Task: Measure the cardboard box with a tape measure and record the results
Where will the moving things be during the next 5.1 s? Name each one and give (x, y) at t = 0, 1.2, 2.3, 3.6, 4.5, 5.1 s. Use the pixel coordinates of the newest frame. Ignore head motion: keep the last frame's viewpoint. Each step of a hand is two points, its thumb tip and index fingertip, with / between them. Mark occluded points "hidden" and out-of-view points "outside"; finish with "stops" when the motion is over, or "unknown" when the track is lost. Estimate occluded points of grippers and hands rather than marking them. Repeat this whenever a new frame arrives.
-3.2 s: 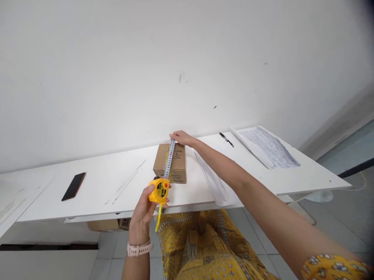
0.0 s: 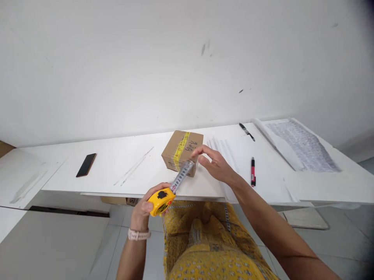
yellow tape measure: (161, 201) (177, 154) (181, 163) (237, 166) (231, 157) (231, 157)
cardboard box with yellow tape: (182, 152) (184, 135) (183, 136) (183, 139) stops
red and black pen: (253, 171) (253, 171) (253, 171) (253, 171) (286, 163) (271, 162)
left hand: (153, 205)/(171, 188) (176, 151)/(180, 146) (182, 165)/(182, 155) (244, 176)/(228, 147) (245, 202)/(247, 184) (245, 189)/(250, 178)
right hand: (196, 156)/(193, 158) (193, 125)/(185, 115) (193, 124)/(182, 120) (270, 166)/(263, 163) (267, 159)/(260, 166) (246, 163)/(249, 166)

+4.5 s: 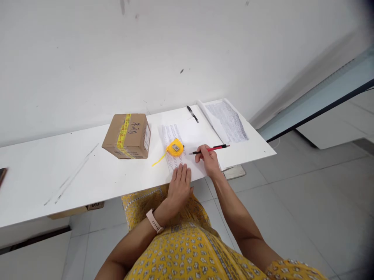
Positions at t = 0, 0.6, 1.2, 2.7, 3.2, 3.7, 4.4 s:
red and black pen: (210, 149) (203, 149) (199, 149) (196, 148) (196, 148) (197, 147) (199, 148)
left hand: (190, 185)/(191, 169) (190, 174)/(194, 163) (188, 176)/(192, 162) stops
right hand: (201, 146)/(198, 152) (188, 151)/(191, 152) (186, 152)/(192, 156) (188, 152)/(193, 156) (188, 152)/(193, 155) (188, 152)/(193, 156) (191, 149)/(195, 153)

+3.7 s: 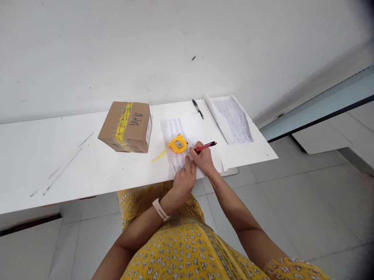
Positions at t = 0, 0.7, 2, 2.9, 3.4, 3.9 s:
yellow tape measure: (179, 144) (179, 144) (124, 183) (114, 185) (45, 174) (86, 124)
left hand: (188, 174)/(193, 160) (188, 174)/(193, 161) (122, 194)/(125, 165) (98, 189)/(117, 179) (18, 178)/(52, 153) (76, 115)/(88, 118)
right hand: (191, 149)/(196, 154) (194, 146)/(199, 151) (139, 110)/(140, 117) (123, 107)/(126, 114) (135, 112)/(145, 119) (131, 144)/(138, 148)

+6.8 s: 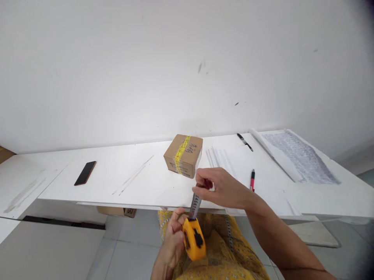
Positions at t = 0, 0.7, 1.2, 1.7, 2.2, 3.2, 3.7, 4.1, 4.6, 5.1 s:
yellow tape measure: (194, 238) (194, 239) (165, 180) (157, 171) (167, 170) (188, 171) (203, 172) (205, 177) (205, 189) (186, 212)
cardboard box with yellow tape: (183, 155) (183, 155) (184, 155) (191, 150) (189, 150) (196, 149) (195, 152) (195, 150) (195, 150) (187, 156)
left hand: (186, 235)/(185, 213) (192, 214)/(199, 221) (161, 169)/(164, 170) (155, 159)/(160, 159) (167, 156)/(169, 158) (189, 156)/(193, 158) (202, 157)/(206, 159) (204, 164)/(209, 165) (202, 173)/(206, 174) (184, 193)/(186, 196)
right hand: (195, 188)/(207, 188) (195, 184)/(205, 186) (195, 168)/(197, 150) (201, 159)/(199, 153) (187, 167)/(191, 150) (203, 125)/(202, 135) (199, 128)/(205, 137) (197, 129)/(206, 135) (197, 128)/(207, 135) (198, 152)/(198, 156)

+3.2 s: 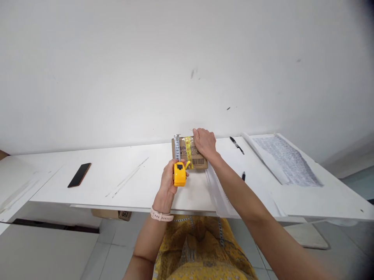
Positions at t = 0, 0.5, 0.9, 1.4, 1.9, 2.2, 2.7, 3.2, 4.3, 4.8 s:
yellow tape measure: (179, 174) (194, 175) (196, 180) (196, 192) (177, 215) (182, 245) (205, 244) (184, 151) stops
cardboard box with yellow tape: (189, 152) (188, 155) (188, 154) (188, 154) (181, 159) stops
red and black pen: (244, 177) (244, 177) (244, 177) (244, 177) (244, 177) (244, 177) (244, 177) (253, 187) (262, 180) (249, 174)
left hand: (179, 160)/(184, 161) (193, 161)/(196, 163) (195, 167)/(199, 168) (193, 176)/(197, 177) (174, 196)/(177, 198) (183, 220)/(184, 224) (218, 215)/(215, 204) (190, 137)/(188, 136) (246, 212)/(238, 196) (248, 213)/(240, 194)
right hand: (194, 130)/(194, 139) (190, 133)/(196, 141) (189, 133)/(198, 139) (189, 132)/(198, 139) (189, 155)/(189, 159) (205, 171)/(197, 168) (243, 206)/(238, 212) (242, 175)/(242, 172) (241, 176)/(239, 181) (236, 178)/(243, 185)

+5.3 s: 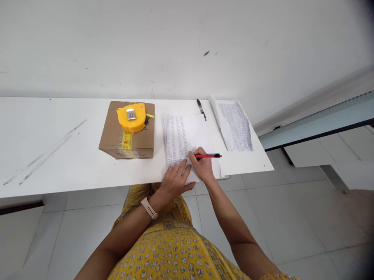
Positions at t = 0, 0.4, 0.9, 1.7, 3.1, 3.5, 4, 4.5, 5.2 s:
left hand: (196, 182)/(190, 166) (194, 181)/(190, 166) (194, 182)/(191, 166) (195, 181)/(189, 165) (195, 182)/(189, 166) (195, 183)/(190, 166) (195, 182)/(189, 166) (191, 183)/(188, 167) (136, 129)/(120, 102)
right hand: (190, 152)/(195, 159) (189, 152)/(194, 159) (190, 153)/(195, 159) (191, 152)/(195, 159) (192, 152)/(197, 158) (192, 151)/(198, 158) (192, 152)/(197, 159) (199, 149)/(196, 147) (212, 153)/(210, 141)

